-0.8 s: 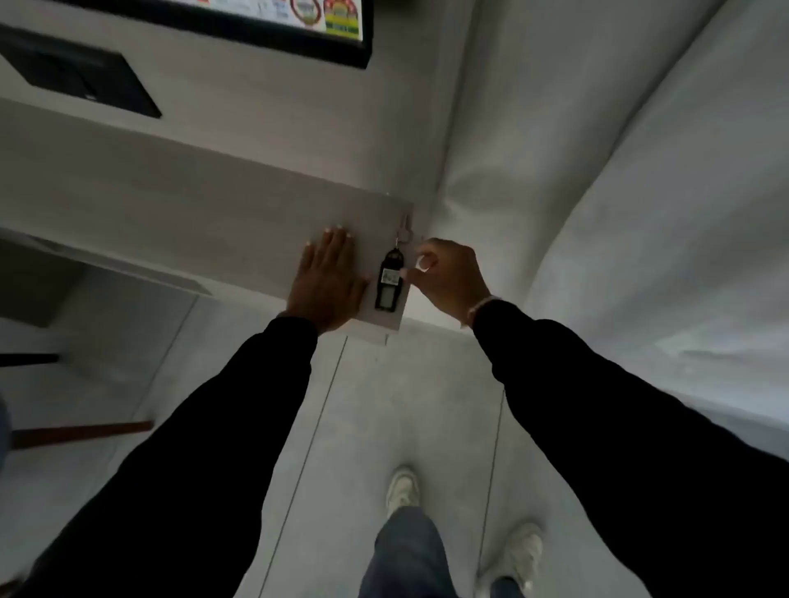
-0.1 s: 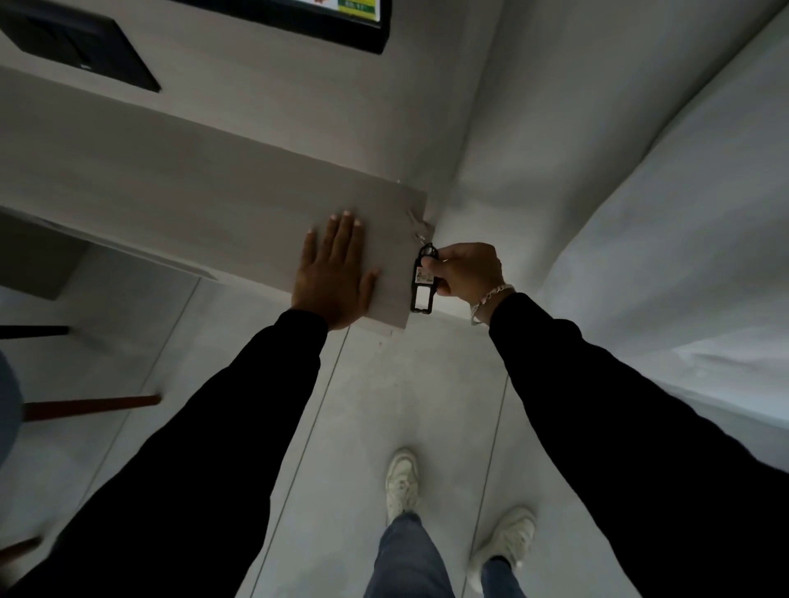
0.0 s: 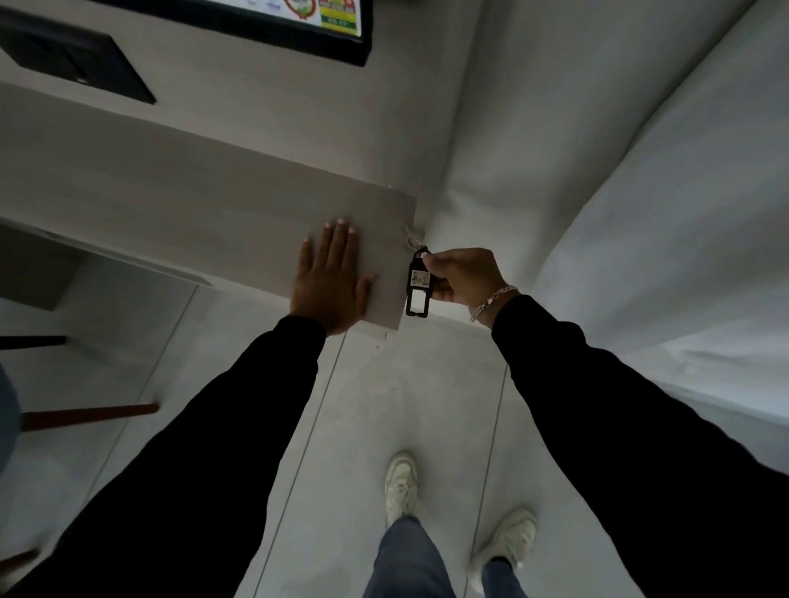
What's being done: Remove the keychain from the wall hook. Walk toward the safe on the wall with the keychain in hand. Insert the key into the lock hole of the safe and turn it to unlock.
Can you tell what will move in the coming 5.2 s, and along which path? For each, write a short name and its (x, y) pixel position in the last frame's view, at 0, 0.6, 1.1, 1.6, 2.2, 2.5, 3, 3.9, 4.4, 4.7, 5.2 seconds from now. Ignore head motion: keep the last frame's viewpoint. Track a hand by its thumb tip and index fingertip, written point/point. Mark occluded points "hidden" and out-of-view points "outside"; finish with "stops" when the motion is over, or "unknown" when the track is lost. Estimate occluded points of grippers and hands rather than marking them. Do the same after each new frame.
black keychain tag with key: (419, 279) (613, 326) outside outside outside outside hidden hidden hidden hidden hidden
left hand: (369, 272)/(348, 233) (540, 307)/(535, 246) outside outside outside outside unknown
right hand: (422, 262)/(425, 268) (622, 304)/(621, 306) outside outside outside outside unknown

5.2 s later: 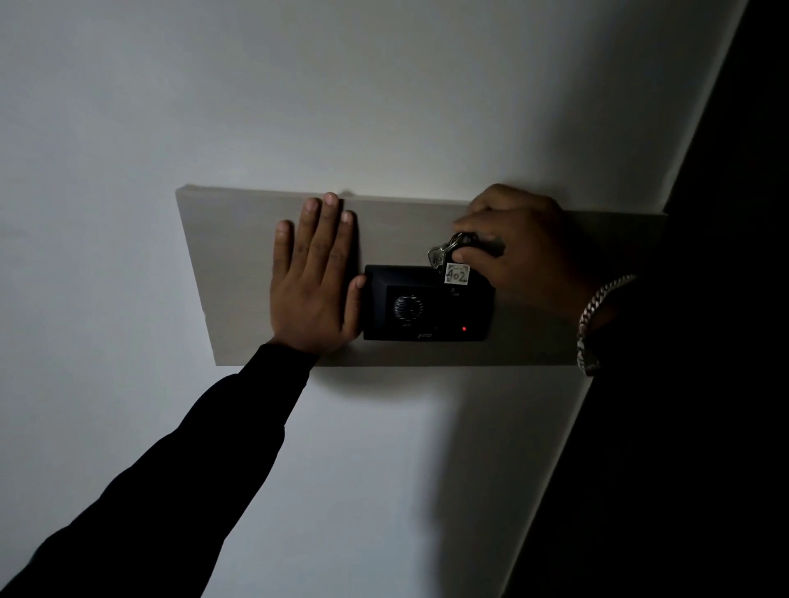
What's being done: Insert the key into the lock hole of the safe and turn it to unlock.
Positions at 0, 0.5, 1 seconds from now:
right hand: (460, 247)/(459, 229) (451, 222)/(450, 219) (458, 234)/(451, 223)

